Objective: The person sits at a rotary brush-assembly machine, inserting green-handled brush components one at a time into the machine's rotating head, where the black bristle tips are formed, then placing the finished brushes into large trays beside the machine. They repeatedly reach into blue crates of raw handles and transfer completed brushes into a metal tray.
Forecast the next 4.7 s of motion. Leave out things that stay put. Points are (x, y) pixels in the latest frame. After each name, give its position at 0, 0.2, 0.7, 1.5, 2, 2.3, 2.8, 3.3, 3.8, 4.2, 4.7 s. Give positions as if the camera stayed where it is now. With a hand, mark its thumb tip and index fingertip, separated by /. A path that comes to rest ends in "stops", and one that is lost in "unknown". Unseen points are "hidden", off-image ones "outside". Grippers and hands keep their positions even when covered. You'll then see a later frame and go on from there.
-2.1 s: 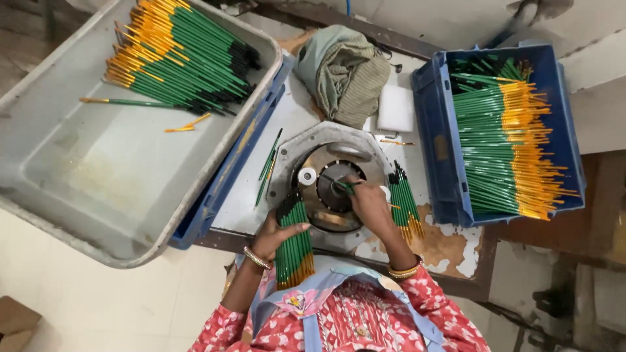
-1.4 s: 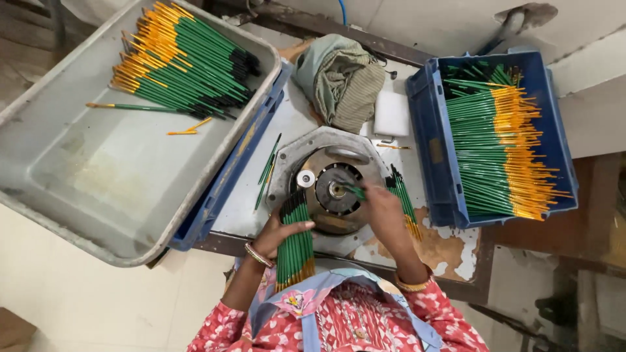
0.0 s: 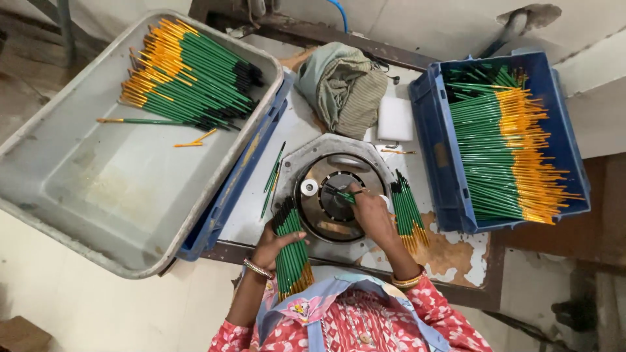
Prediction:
large bundle of green paintbrushes: (291, 252) (297, 254) (303, 248) (299, 250) (301, 247) (298, 250) (297, 252) (306, 249) (294, 249) (298, 250) (296, 240)
small bunch of green paintbrushes: (348, 197) (349, 194) (327, 227) (350, 198) (343, 225) (349, 198) (352, 197) (336, 227) (348, 194) (353, 201) (390, 207)
left hand: (300, 235)/(297, 219) (311, 236)/(305, 218) (320, 243)/(319, 208) (310, 238)/(307, 227) (322, 245)/(323, 211) (313, 237)/(311, 227) (313, 238)/(308, 224) (325, 246)/(325, 213) (302, 231)/(302, 223) (312, 238)/(307, 222) (307, 222)/(304, 216)
right hand: (353, 199)/(354, 189) (352, 200)/(349, 188) (327, 231)/(335, 220) (353, 206)/(355, 202) (335, 234)/(347, 228) (357, 203)/(357, 186) (357, 205)/(356, 186) (330, 237)/(335, 222) (354, 202)/(353, 186) (356, 209)/(348, 190) (366, 205)/(370, 198)

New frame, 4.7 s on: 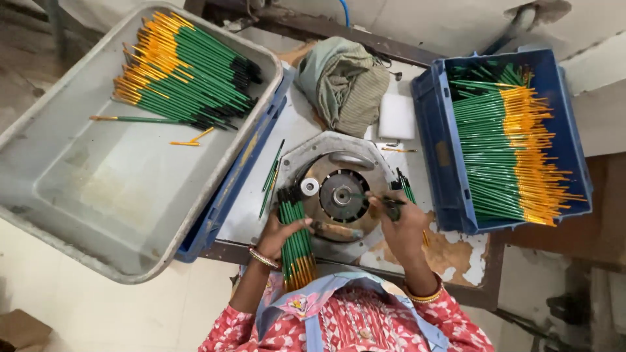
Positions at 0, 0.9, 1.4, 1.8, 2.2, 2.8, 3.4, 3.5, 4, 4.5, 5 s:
large bundle of green paintbrushes: (295, 241) (303, 245) (310, 248) (300, 245) (293, 244) (288, 248) (292, 243) (291, 245) (299, 248) (289, 250) (298, 253)
small bunch of green paintbrushes: (391, 208) (373, 201) (363, 209) (407, 196) (428, 202) hidden hidden hidden (387, 204) (363, 197) (353, 195)
single green paintbrush: (372, 198) (356, 208) (346, 216) (384, 176) hidden hidden hidden hidden hidden hidden hidden
left hand: (307, 222)/(304, 216) (314, 242)/(313, 222) (324, 247)/(321, 226) (313, 239)/(308, 217) (298, 238)/(300, 223) (290, 233)/(292, 221) (302, 235)/(300, 223) (303, 237)/(300, 226) (320, 244)/(313, 225) (296, 238)/(294, 226) (313, 245)/(307, 222)
right hand: (367, 206)/(371, 200) (356, 207)/(359, 202) (345, 214)/(345, 215) (383, 202)/(390, 199) (429, 210)/(434, 201) unknown

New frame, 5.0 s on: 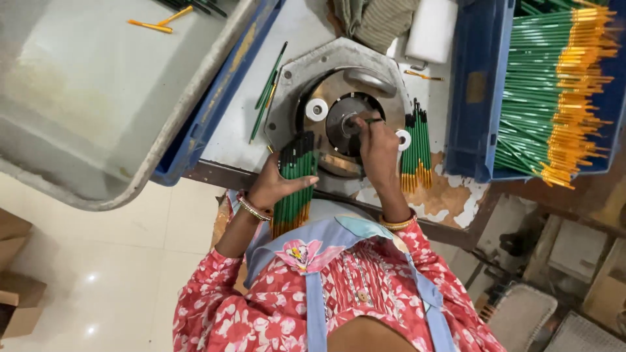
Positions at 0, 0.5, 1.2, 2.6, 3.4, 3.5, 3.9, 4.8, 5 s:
large bundle of green paintbrushes: (294, 186) (292, 172) (298, 185) (296, 179) (293, 178) (295, 182) (293, 177) (300, 175) (299, 179)
small bunch of green paintbrushes: (364, 127) (398, 134) (353, 150) (394, 165) (370, 145) (354, 145) (371, 136) (363, 146) (382, 162)
left hand: (312, 179)/(307, 153) (313, 167)/(311, 151) (320, 182)/(317, 154) (320, 164)/(312, 140) (309, 172)/(301, 149) (314, 171)/(302, 149) (311, 165)/(308, 150) (320, 171)/(314, 141) (321, 174)/(319, 145)
right hand: (363, 129)/(364, 126) (379, 137)/(378, 136) (351, 164)/(350, 151) (370, 165)/(374, 155) (355, 152)/(359, 138) (345, 155)/(353, 140) (376, 146)/(381, 130) (356, 142)/(359, 130) (358, 160)/(366, 153)

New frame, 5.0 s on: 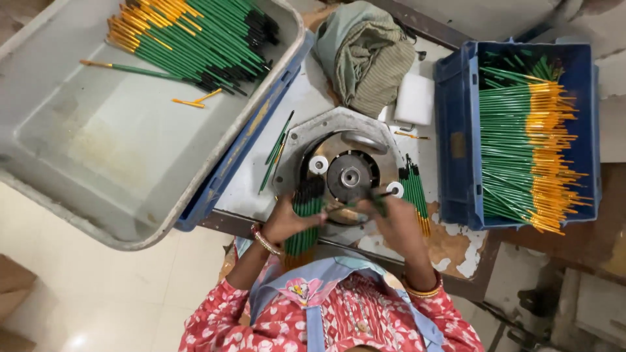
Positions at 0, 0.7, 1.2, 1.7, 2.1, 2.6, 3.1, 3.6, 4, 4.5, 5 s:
large bundle of green paintbrushes: (304, 221) (299, 226) (299, 226) (302, 223) (310, 209) (293, 223) (304, 227) (302, 223) (297, 226) (312, 223) (294, 227)
small bunch of green paintbrushes: (379, 204) (364, 204) (362, 178) (355, 180) (339, 203) (354, 176) (351, 204) (358, 177) (358, 198) (357, 220) (353, 178)
left hand: (324, 216)/(322, 190) (313, 214)/(308, 194) (313, 201)/(311, 198) (313, 212)/(310, 195) (328, 222)/(326, 190) (305, 211)/(306, 202) (319, 222)/(315, 196) (317, 207)/(313, 198) (311, 212)/(307, 197) (329, 228)/(331, 205) (308, 211)/(306, 201)
right hand: (357, 203)/(364, 196) (354, 198)/(359, 188) (370, 184)/(370, 173) (360, 189)/(355, 173) (342, 211)/(348, 200) (358, 187)/(359, 174) (344, 205)/(352, 193) (364, 186)/(367, 169) (358, 200)/(356, 184) (349, 225)/(356, 210) (358, 185)/(360, 169)

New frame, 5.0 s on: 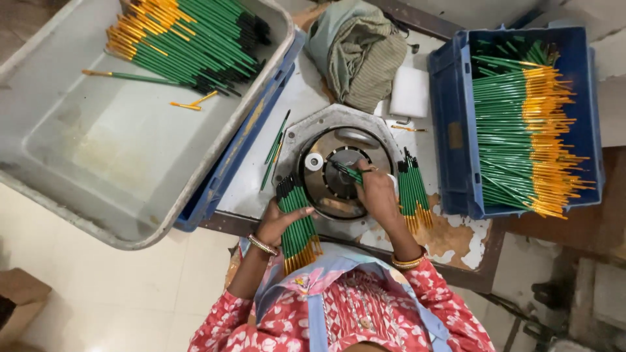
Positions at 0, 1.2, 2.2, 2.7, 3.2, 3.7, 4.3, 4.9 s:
large bundle of green paintbrushes: (296, 225) (291, 219) (303, 213) (296, 218) (297, 214) (296, 222) stops
small bunch of green paintbrushes: (353, 174) (352, 172) (364, 189) (352, 177) (353, 173) (350, 175) (352, 169) (403, 182)
left hand: (310, 209)/(308, 199) (303, 209)/(306, 203) (322, 213)/(320, 196) (309, 208)/(309, 199) (310, 202)/(307, 193) (308, 206)/(306, 195) (307, 211)/(306, 200) (310, 207)/(306, 193)
right hand: (359, 181)/(360, 165) (357, 185)/(359, 166) (351, 189)/(358, 178) (360, 188)/(364, 173) (361, 180)/(364, 167) (356, 181)/(356, 167) (355, 180)/(360, 164) (371, 185)/(374, 173)

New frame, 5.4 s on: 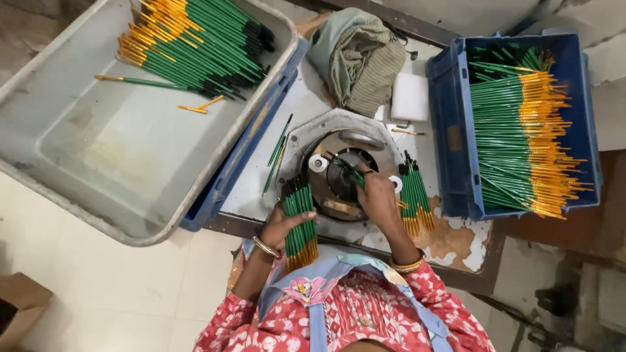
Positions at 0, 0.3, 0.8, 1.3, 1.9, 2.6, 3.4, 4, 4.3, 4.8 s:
small bunch of green paintbrushes: (356, 177) (343, 207) (360, 180) (359, 195) (356, 183) (374, 194) (359, 181) (358, 183) (354, 188) (394, 192)
left hand: (311, 220)/(310, 211) (322, 224)/(319, 203) (316, 212)/(315, 206) (323, 224)/(320, 205) (310, 214)/(309, 207) (323, 221)/(321, 207) (311, 209)/(311, 202) (316, 225)/(316, 208) (317, 220)/(316, 204) (318, 218)/(318, 209)
right hand: (359, 193)/(360, 179) (339, 213)/(344, 200) (364, 189)/(366, 168) (349, 203)/(352, 189) (362, 193)/(363, 175) (361, 194)/(366, 179) (367, 192)/(374, 172) (361, 195)/(363, 172) (356, 195)/(358, 174) (362, 194)/(369, 182)

